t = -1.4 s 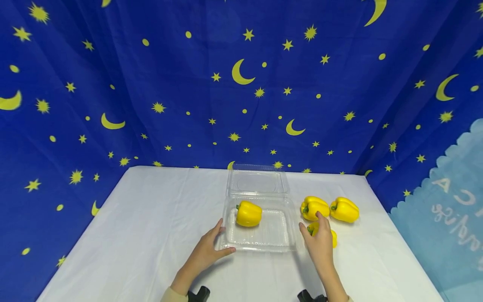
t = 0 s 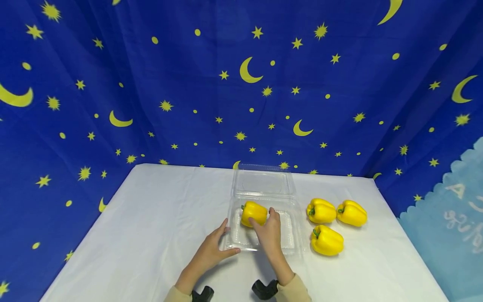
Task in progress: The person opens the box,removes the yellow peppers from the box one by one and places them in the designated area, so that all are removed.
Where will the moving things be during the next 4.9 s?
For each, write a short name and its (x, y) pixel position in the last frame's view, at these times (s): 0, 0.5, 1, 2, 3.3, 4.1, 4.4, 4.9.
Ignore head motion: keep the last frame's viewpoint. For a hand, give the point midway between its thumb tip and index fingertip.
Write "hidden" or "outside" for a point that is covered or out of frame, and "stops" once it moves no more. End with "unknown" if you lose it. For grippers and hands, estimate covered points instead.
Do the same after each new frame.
yellow bell pepper: (254, 214) (252, 213) (251, 213) (254, 213) (297, 204) (329, 207) (347, 210) (363, 219)
right hand: (258, 214) (251, 212) (250, 211) (253, 211) (298, 201) (332, 204) (350, 209) (367, 217)

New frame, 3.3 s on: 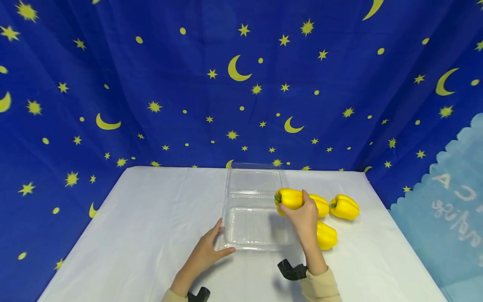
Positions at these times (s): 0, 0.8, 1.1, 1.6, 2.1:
yellow bell pepper: (290, 200) (321, 203) (339, 205) (354, 212) (360, 225)
right hand: (291, 198) (324, 200) (341, 203) (358, 211) (365, 223)

